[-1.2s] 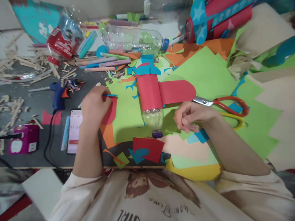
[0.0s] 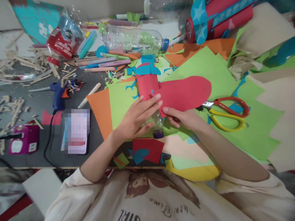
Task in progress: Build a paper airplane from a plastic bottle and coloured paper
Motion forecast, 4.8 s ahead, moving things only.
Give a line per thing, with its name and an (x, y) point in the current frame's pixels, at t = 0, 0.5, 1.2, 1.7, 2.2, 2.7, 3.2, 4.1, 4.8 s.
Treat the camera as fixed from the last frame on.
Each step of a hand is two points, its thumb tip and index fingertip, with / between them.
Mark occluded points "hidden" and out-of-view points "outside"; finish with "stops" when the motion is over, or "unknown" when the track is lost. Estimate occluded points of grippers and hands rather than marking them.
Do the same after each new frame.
red paper wing with blue edge: (184, 95) (192, 92) (186, 92) (184, 91) (181, 91) (181, 91) (179, 94) (175, 97) (174, 98)
blue hot glue gun: (58, 94) (59, 90) (60, 68) (123, 96) (126, 97) (126, 97) (124, 95) (119, 92) (115, 90)
left hand: (152, 125)/(164, 102) (73, 90)/(66, 93) (90, 89)/(65, 85) (129, 110)/(119, 104) (128, 111)/(122, 106) (127, 111)/(120, 106) (126, 110)/(119, 104) (122, 108)/(117, 99) (121, 106)/(114, 98)
right hand: (160, 107)/(176, 124) (167, 98)/(177, 118) (175, 96)/(178, 114) (175, 98)/(179, 115) (174, 99)/(178, 116) (173, 99)/(178, 117) (170, 102)/(177, 121) (166, 106)/(176, 126) (166, 109)/(177, 128)

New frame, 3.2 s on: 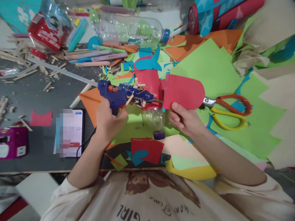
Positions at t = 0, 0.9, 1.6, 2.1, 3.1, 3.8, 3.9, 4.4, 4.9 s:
red paper wing with blue edge: (184, 93) (180, 96) (178, 97) (176, 98) (177, 98) (179, 98) (179, 98) (174, 101) (143, 97)
blue hot glue gun: (120, 94) (114, 90) (110, 88) (108, 87) (109, 85) (46, 83) (50, 86) (53, 89) (53, 89)
left hand: (123, 109)/(115, 103) (119, 107)/(112, 97) (118, 105)/(109, 97) (115, 103)/(107, 92) (122, 101)/(108, 91) (71, 92)/(44, 91) (72, 91)/(50, 94) (157, 82)/(157, 80) unknown
right hand: (172, 101)/(178, 122) (168, 106)/(178, 127) (167, 109)/(178, 128) (166, 110)/(181, 130) (168, 112)/(182, 129) (170, 111)/(182, 127) (169, 111)/(182, 126) (161, 122)/(179, 129) (169, 103)/(173, 117)

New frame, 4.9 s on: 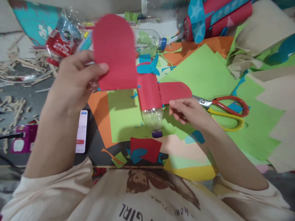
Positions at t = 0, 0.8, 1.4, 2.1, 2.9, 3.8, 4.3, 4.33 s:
plastic bottle airplane wrapped in red paper: (149, 97) (145, 93) (149, 100) stops
red paper wing with blue edge: (140, 98) (102, 93) (113, 98) (118, 98) (120, 99) stops
right hand: (164, 103)/(169, 117) (162, 92)/(167, 104) (165, 106)/(167, 115) (166, 102)/(165, 115) stops

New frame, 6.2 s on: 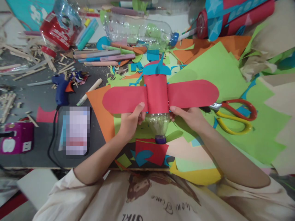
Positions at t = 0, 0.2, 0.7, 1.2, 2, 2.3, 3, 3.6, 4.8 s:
plastic bottle airplane wrapped in red paper: (157, 99) (157, 99) (157, 99) (157, 99) (157, 99) (157, 98) (179, 107) (152, 106) (133, 88)
red paper wing with blue edge: (125, 99) (124, 99) (124, 99) (124, 100) (124, 99) (124, 99) (169, 147) (148, 139) (138, 115)
left hand: (144, 103)/(139, 119) (145, 103)/(139, 119) (146, 104)/(141, 120) (146, 104)/(143, 120) (146, 104)/(143, 120) (145, 102)/(142, 118) (99, 90)/(109, 104) (111, 94)/(119, 93) (107, 78)/(105, 83)
right hand: (168, 106)/(172, 115) (168, 106)/(172, 115) (168, 107)/(172, 115) (167, 108)/(170, 115) (167, 107)/(170, 114) (167, 106)/(169, 112) (182, 86)/(185, 88) (153, 88)/(155, 89) (189, 133)/(189, 117)

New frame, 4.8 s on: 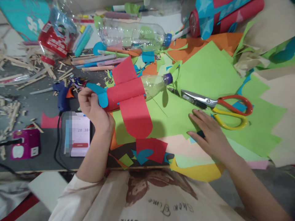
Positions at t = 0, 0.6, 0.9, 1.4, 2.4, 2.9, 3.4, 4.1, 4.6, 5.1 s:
plastic bottle airplane wrapped in red paper: (130, 91) (133, 83) (133, 83) (136, 82) (138, 88) stops
red paper wing with blue edge: (136, 117) (143, 106) (145, 105) (147, 105) (150, 104) stops
blue paper scrap: (200, 135) (200, 135) (207, 136) (190, 147) (148, 107) (159, 116) (154, 115) (156, 113) stops
light green paper sheet: (181, 117) (189, 96) (184, 132) stops
left hand: (104, 84)/(103, 89) (97, 90)/(99, 92) (96, 90)/(98, 89) (97, 91)/(99, 91) (157, 109)/(146, 110) (160, 115)/(153, 110) (152, 111)/(154, 108) (154, 112)/(153, 106) (154, 110)/(154, 109) (154, 111)/(154, 106)
right hand: (187, 130)/(186, 115) (207, 110)/(225, 119) (202, 141)/(207, 127) (201, 148)/(196, 150) (159, 113)/(160, 104) (166, 106)/(163, 106) (160, 110)/(159, 108) (159, 112)/(159, 110) (158, 112)/(159, 108) (159, 112)/(158, 108)

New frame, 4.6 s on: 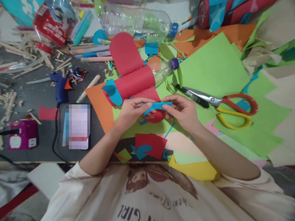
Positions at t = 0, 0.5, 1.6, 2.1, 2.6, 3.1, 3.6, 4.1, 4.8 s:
blue paper scrap: (158, 107) (158, 106) (158, 113) (158, 107) (158, 108) (154, 113) (154, 109) (151, 103) (146, 100)
left hand: (156, 105)/(155, 104) (156, 105)/(155, 101) (157, 109)/(152, 113) (153, 102)/(146, 107) (153, 102)/(147, 109) (158, 113)/(151, 100) (152, 109)/(154, 110) (149, 107)/(150, 100) (144, 105)/(147, 91)
right hand: (160, 107)/(161, 103) (160, 107)/(159, 103) (158, 112)/(159, 114) (166, 102)/(169, 106) (173, 113)/(160, 106) (166, 111)/(165, 116) (155, 119)/(165, 124) (203, 112)/(203, 115) (237, 121)/(230, 103)

